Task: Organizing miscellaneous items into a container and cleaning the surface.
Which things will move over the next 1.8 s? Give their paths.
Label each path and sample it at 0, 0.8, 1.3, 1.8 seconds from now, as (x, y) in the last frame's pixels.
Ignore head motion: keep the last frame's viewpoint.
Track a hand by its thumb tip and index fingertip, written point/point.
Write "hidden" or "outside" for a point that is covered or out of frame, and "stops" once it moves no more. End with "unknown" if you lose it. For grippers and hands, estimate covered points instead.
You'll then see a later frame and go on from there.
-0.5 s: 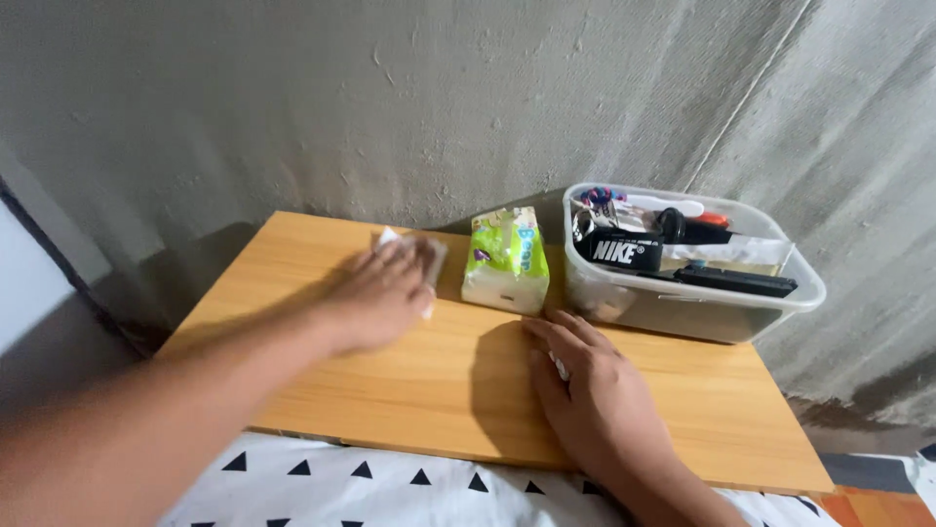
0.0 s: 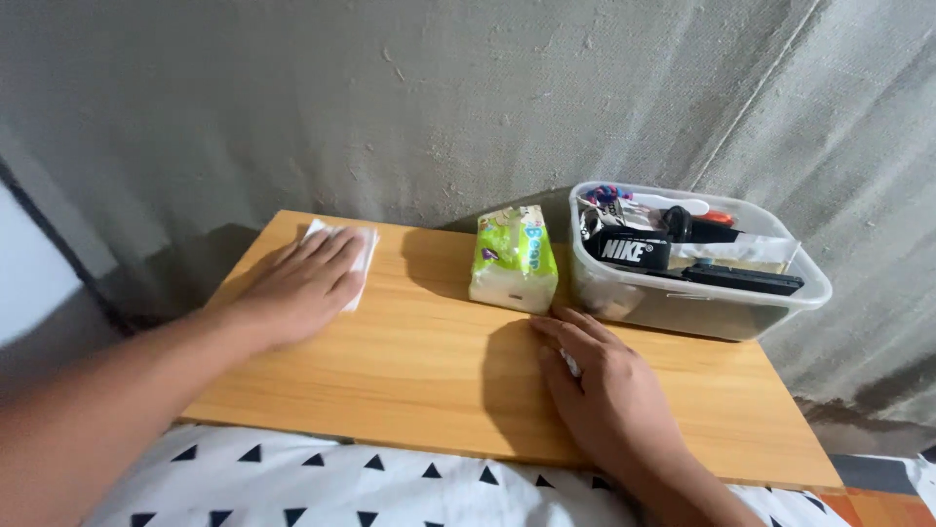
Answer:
folded white tissue: (339, 259) (294, 260) (297, 241) (274, 352)
left hand: (352, 279)/(356, 236) (309, 282)/(309, 235) (313, 259)/(311, 216) (297, 384)/(287, 315)

